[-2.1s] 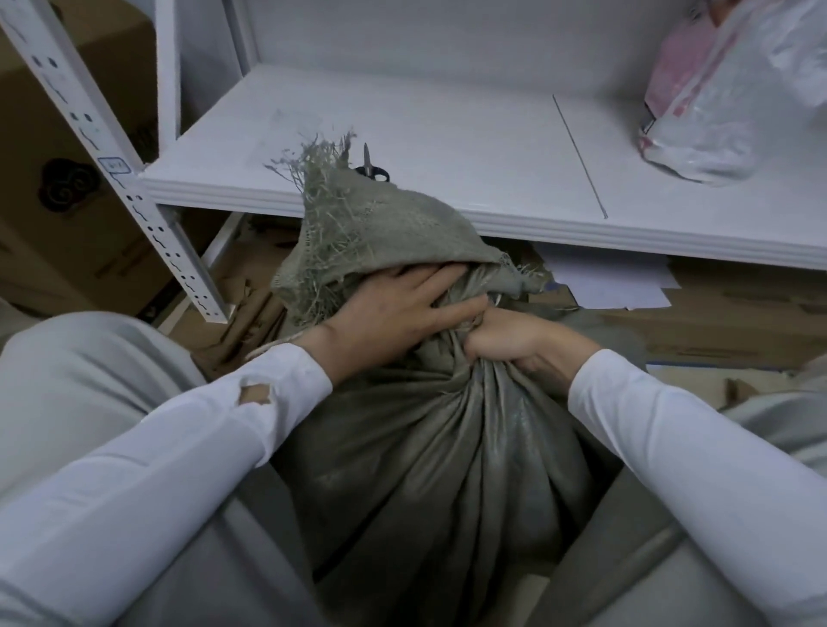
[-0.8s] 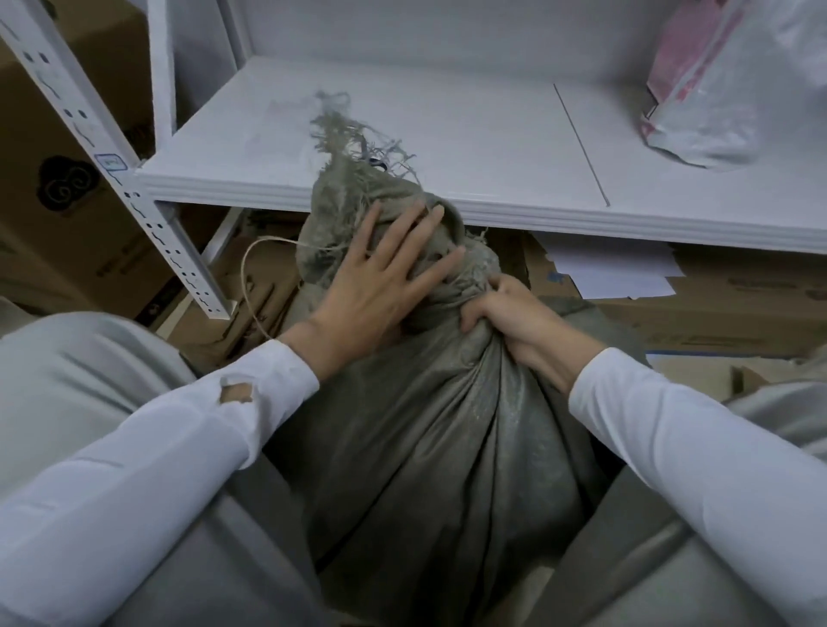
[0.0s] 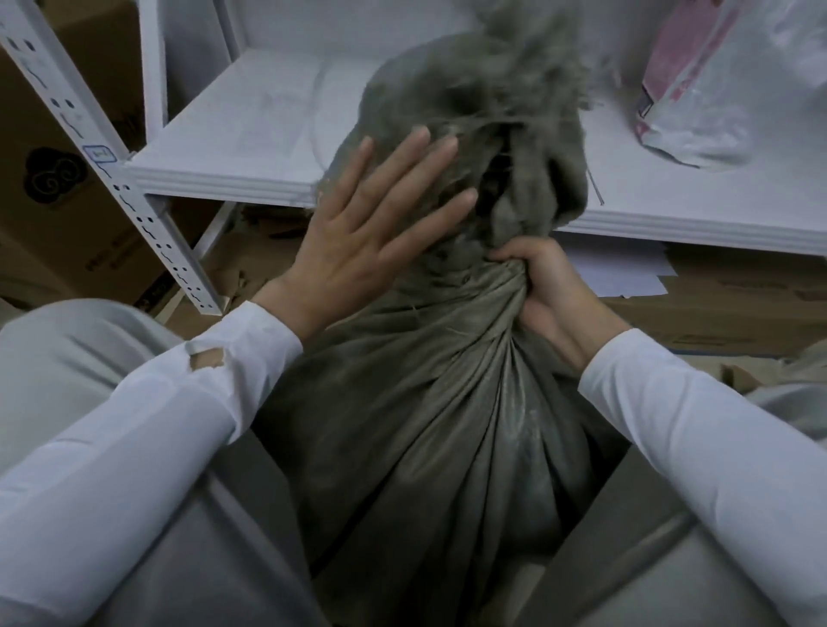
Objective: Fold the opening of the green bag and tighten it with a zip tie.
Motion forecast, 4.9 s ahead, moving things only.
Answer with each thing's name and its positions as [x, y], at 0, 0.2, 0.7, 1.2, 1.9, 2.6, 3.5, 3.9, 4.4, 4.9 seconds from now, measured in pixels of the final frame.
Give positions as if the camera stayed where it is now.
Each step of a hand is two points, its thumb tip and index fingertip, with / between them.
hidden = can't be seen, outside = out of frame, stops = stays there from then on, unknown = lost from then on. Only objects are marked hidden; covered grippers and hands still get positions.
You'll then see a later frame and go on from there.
green woven sack: [452, 368] [443, 375] [434, 397] [436, 386] [438, 385] [436, 402] [435, 408] [440, 409] [451, 396] [464, 400]
left hand: [405, 205]/[460, 165] [436, 256]/[495, 240] [395, 271]/[406, 271] [389, 225]/[438, 186] [413, 255]/[435, 263] [388, 279]/[433, 240] [407, 251]/[445, 241] [427, 248]/[430, 269] [440, 274]/[407, 219] [489, 376]/[483, 300]
right hand: [479, 260]/[453, 235] [464, 252]/[426, 254] [443, 268]/[449, 270] [434, 309]/[435, 298] [456, 334]/[444, 333] [418, 329]/[435, 284] [444, 337]/[426, 306] [391, 341]/[430, 257] [503, 265]/[487, 246] [524, 227]/[482, 229]

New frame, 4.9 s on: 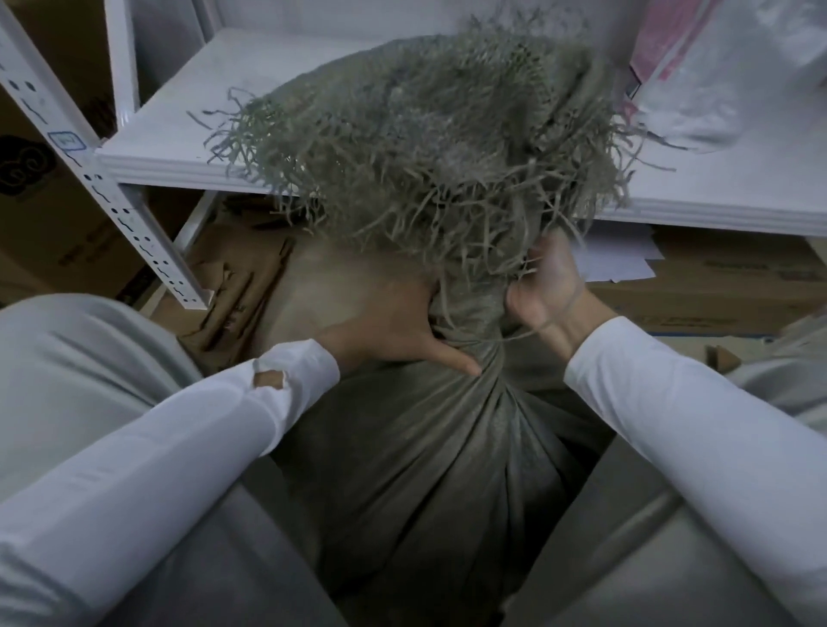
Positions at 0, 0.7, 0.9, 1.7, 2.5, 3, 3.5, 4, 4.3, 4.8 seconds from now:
green woven sack: [459, 388] [472, 377] [475, 376] [462, 377] [462, 374] [453, 390] [465, 386] [466, 388] [456, 383] [464, 395]
left hand: [484, 363]/[476, 286] [485, 323]/[455, 287] [493, 323]/[493, 285] [502, 294]/[470, 243] [475, 277]/[440, 235] [465, 299]/[448, 281] [489, 302]/[466, 264] [485, 326]/[498, 288] [486, 310]/[474, 288] [491, 311]/[459, 312]
right hand: [516, 212]/[473, 214] [550, 183]/[516, 188] [569, 172]/[532, 167] [507, 199]/[478, 208] [578, 139]/[605, 118] [428, 251]/[472, 233] [527, 246]/[522, 244] [517, 264]/[489, 262] [501, 235]/[488, 246] [459, 278]/[484, 195]

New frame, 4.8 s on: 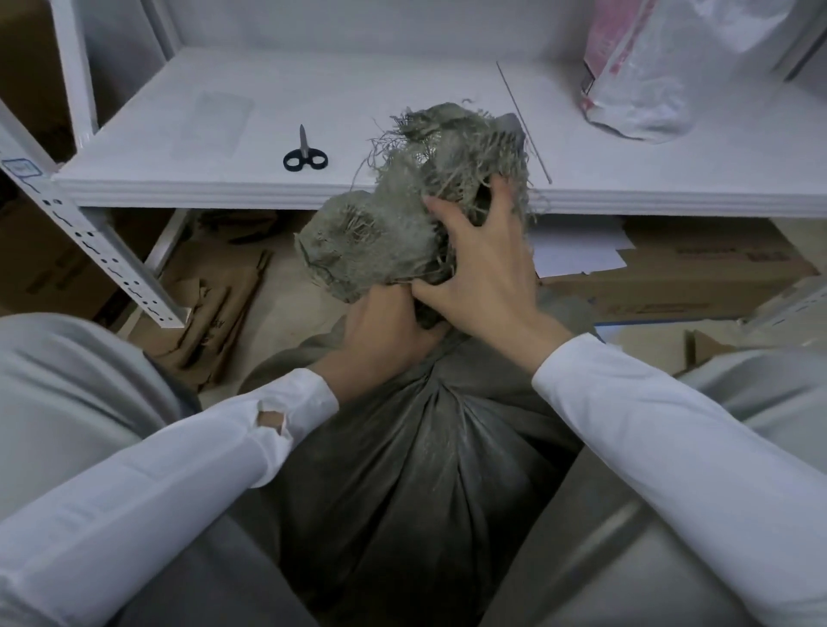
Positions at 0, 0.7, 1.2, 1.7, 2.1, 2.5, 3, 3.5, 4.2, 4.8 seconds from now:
green woven sack: [426, 394] [430, 384] [427, 390] [421, 391] [424, 395] [432, 384] [427, 385] [426, 387] [425, 386] [410, 373]
left hand: [450, 310]/[420, 313] [441, 322]/[412, 310] [442, 317]/[408, 296] [438, 314]/[413, 288] [439, 322]/[409, 293] [411, 351]/[404, 283] [420, 315]/[395, 316] [426, 279]/[398, 247] [428, 272]/[412, 223] [369, 245]/[363, 227]
right hand: [412, 279]/[431, 196] [577, 184]/[583, 182] [459, 246]/[455, 215] [402, 252]/[438, 285] [433, 281]/[436, 266] [475, 242]/[483, 220] [484, 233]/[494, 207] [470, 258]/[462, 247] [449, 241]/[451, 243] [426, 210]/[450, 205]

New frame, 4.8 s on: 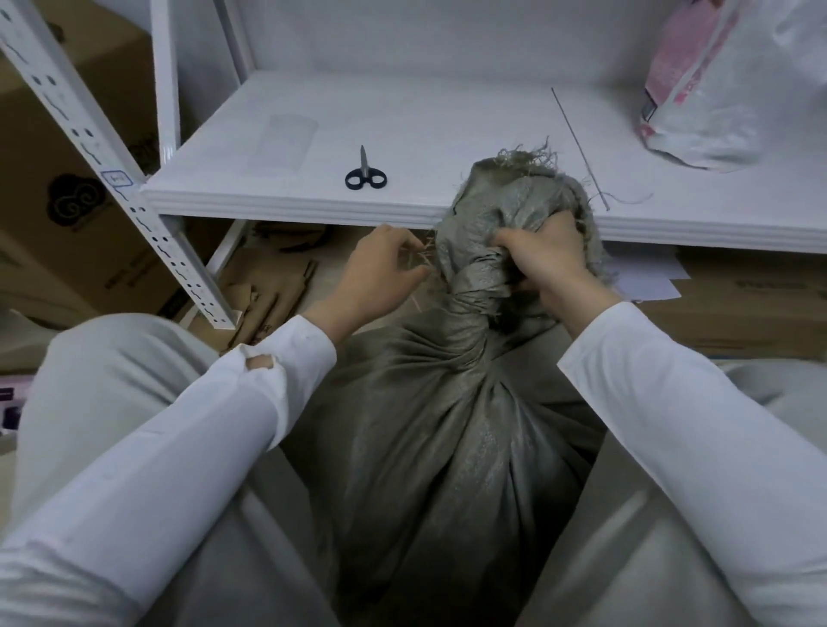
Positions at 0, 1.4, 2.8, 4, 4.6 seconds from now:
green woven sack: [459, 394] [399, 340] [394, 353] stops
white zip tie: hidden hidden hidden [310, 204] [346, 184]
left hand: [427, 266]/[421, 248] [306, 197]/[295, 195] [302, 202]/[286, 195] [283, 191]/[291, 177] [332, 175]/[334, 165]
right hand: [487, 234]/[509, 231] [414, 189]/[447, 162] [371, 183]/[365, 162] [327, 211]/[329, 213] [358, 190]/[358, 206]

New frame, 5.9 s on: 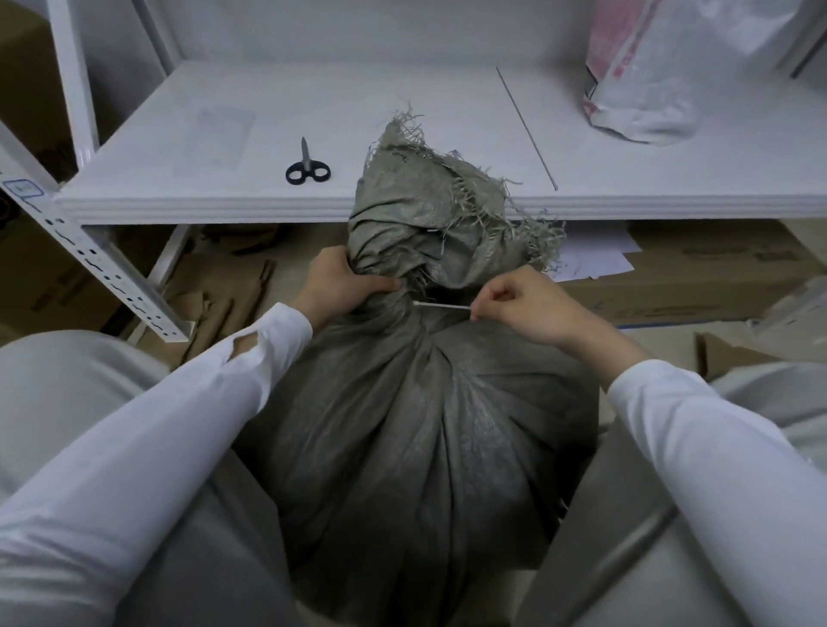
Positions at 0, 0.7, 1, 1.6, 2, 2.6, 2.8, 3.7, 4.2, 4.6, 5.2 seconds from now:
green woven sack: [426, 381] [417, 384] [416, 384] [416, 384] [417, 381] [403, 383] [394, 388] [382, 401] stops
white zip tie: [443, 305] [424, 299] [422, 299] [422, 299] [412, 300] [395, 299] [385, 311] [378, 301] [373, 315] stops
left hand: [403, 282]/[377, 265] [414, 294]/[389, 273] [417, 299]/[406, 268] [414, 287]/[388, 270] [407, 299]/[380, 294] [353, 284]/[354, 291] [352, 286]/[348, 287] [356, 309]/[367, 307] [374, 313]/[369, 313] [374, 316]/[368, 311] [362, 320]/[367, 321]
right hand: [478, 305]/[471, 322] [429, 299]/[427, 301] [426, 301]/[420, 305] [425, 296]/[423, 301] [418, 297]/[420, 302] [406, 301]/[414, 304] [398, 313]/[406, 315] [381, 300]/[394, 305] [374, 314]/[390, 316] [380, 323]/[385, 318] [382, 312]/[382, 314]

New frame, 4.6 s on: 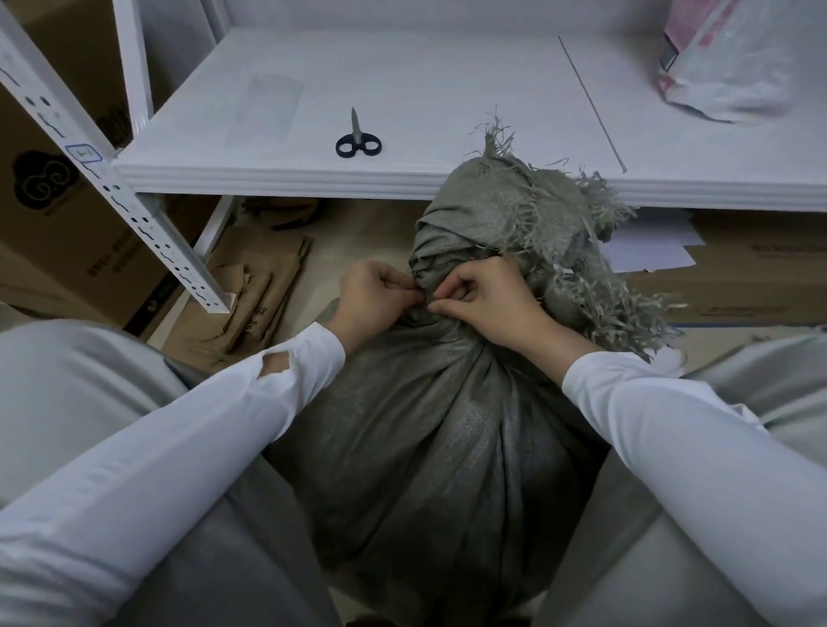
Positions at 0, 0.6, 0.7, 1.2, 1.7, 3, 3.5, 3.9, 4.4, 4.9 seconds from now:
white zip tie: [425, 303] [422, 300] [424, 298] [436, 292] [436, 300] [425, 319] stops
left hand: [422, 299]/[416, 293] [409, 303]/[415, 304] [406, 304]/[413, 304] [409, 305]/[428, 295] [417, 309]/[427, 300] [419, 322]/[420, 321] stops
right hand: [429, 307]/[435, 301] [432, 295]/[432, 297] [433, 290]/[432, 294] [445, 287]/[445, 296] [441, 298]/[438, 304] [433, 314]/[427, 315] [440, 316]/[452, 308] [439, 316]/[452, 311] [435, 316]/[445, 312] [439, 313]/[441, 312]

